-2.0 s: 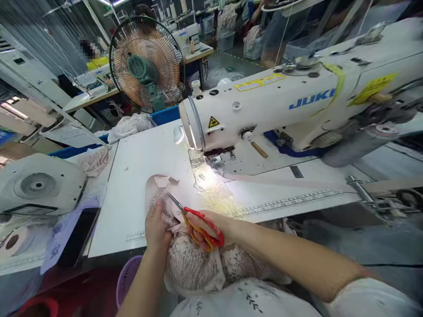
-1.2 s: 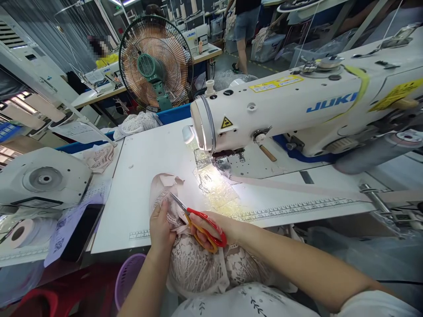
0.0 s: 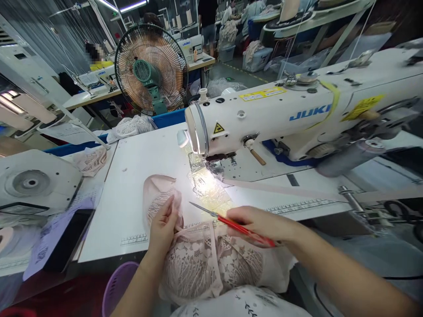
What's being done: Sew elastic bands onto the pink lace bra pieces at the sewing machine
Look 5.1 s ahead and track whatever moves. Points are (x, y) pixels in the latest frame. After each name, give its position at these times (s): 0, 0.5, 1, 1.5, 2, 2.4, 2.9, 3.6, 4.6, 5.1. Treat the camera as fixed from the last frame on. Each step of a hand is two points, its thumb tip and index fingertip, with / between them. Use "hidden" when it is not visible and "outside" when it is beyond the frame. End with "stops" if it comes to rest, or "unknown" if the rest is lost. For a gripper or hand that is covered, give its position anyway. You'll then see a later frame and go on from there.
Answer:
red and yellow handled scissors: (233, 225) (262, 160) (270, 163) stops
pink lace bra piece: (162, 201) (172, 208) (205, 216) (222, 247) (233, 255) (228, 247) (224, 241) (225, 242) (214, 229) (207, 221)
left hand: (180, 210)/(175, 197) (161, 196)/(161, 186) (193, 189)/(187, 183) (201, 198)/(201, 190) (216, 202)/(217, 183) (212, 191)/(211, 176) (212, 190)/(210, 182) (212, 188)/(212, 179) (215, 197)/(215, 192) unknown
right hand: (223, 226)/(238, 230) (270, 167)/(275, 165) (202, 232)/(196, 219) (244, 316)/(234, 296) outside (258, 288)/(245, 282) outside/(239, 282) (257, 277)/(241, 255) (254, 265)/(228, 239) (242, 224)/(225, 216)

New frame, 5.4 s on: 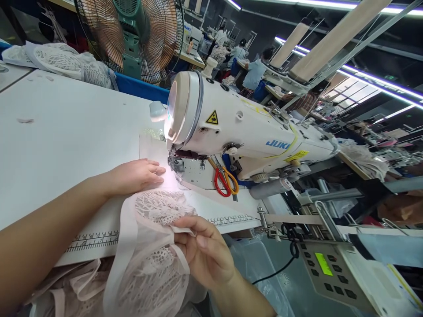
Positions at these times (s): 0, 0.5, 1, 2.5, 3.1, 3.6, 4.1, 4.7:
pink lace bra piece: (155, 229) (148, 221) (146, 214) (156, 191) (156, 189) (156, 187) (155, 186) (137, 196)
right hand: (197, 240)/(177, 226) (182, 234)/(165, 219) (166, 244)/(153, 226) (142, 217)/(135, 204) (143, 209)/(135, 198) (142, 204)/(137, 193) (132, 216)/(129, 194) (174, 204)/(171, 198)

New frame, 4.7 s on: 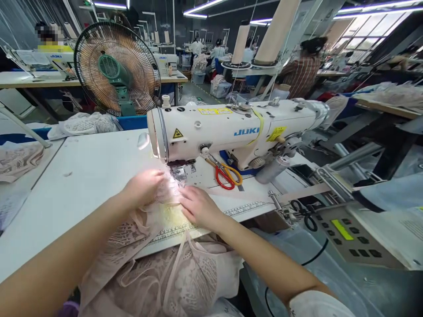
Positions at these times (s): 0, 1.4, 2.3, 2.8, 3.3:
pink lace bra piece: (152, 207) (141, 188) (140, 179) (139, 174) (136, 173)
left hand: (153, 184)/(162, 181) (167, 196)/(176, 195) (165, 190)/(175, 191) (163, 184)/(173, 186) unknown
right hand: (183, 207)/(180, 203) (185, 215)/(179, 204) (182, 197)/(177, 190) (180, 194)/(177, 184) (184, 197)/(178, 186)

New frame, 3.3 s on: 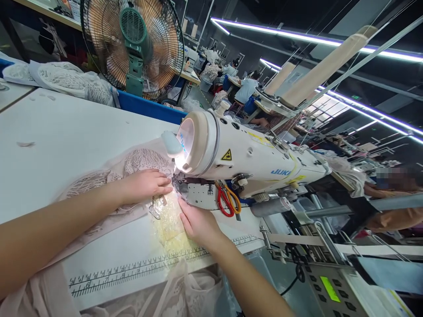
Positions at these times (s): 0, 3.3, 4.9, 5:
red and yellow handled scissors: (226, 197) hidden (171, 243) (171, 243)
pink lace bra piece: (131, 169) outside (142, 295) (143, 292)

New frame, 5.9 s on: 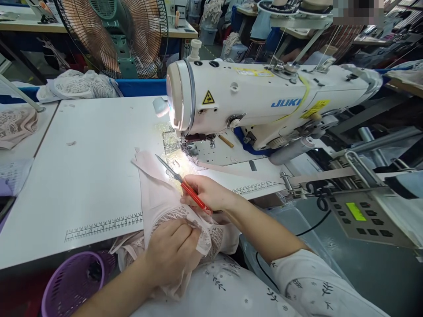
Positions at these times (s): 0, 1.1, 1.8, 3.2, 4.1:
red and yellow handled scissors: (186, 187) (222, 166) (180, 178) (209, 199) (217, 177)
pink lace bra piece: (169, 208) (147, 202) (99, 196) (171, 236) (194, 225)
left hand: (191, 241)/(202, 233) (105, 216)/(108, 197) (27, 231)/(59, 181) unknown
right hand: (177, 205)/(191, 194) (199, 166)/(206, 171) (158, 199)/(179, 179) (217, 207)/(223, 199) (223, 185)/(234, 178)

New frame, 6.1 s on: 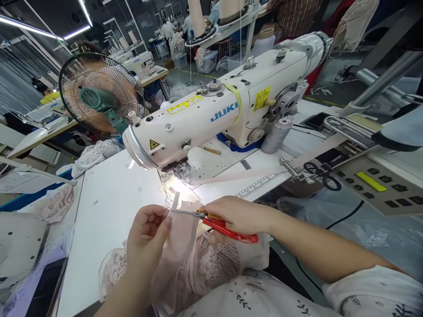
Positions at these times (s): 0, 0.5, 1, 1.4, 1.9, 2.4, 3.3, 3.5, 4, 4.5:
red and yellow handled scissors: (213, 223) (211, 223) (208, 206) (193, 213) (215, 192) (199, 190) (165, 249) (166, 248) (182, 246) (187, 234)
pink lace bra piece: (173, 251) (173, 252) (174, 250) (157, 269) (161, 258) (162, 252) (152, 282) (145, 287) (135, 291) (155, 286)
left hand: (171, 218)/(162, 213) (171, 215)/(160, 210) (169, 215)/(159, 212) (179, 225)/(178, 218) (154, 235)/(156, 237) (158, 228)/(154, 233) (139, 268)/(146, 267) (115, 285)/(127, 273) (103, 269)/(112, 269) (135, 251)/(138, 258)
right hand: (217, 227)/(220, 225) (214, 230)/(216, 225) (198, 219)/(217, 208) (193, 219)/(204, 211) (208, 196)/(215, 196) (201, 190)/(206, 192) (177, 251)/(157, 252) (177, 252)/(159, 251) (169, 259)/(184, 244) (171, 250)/(182, 236)

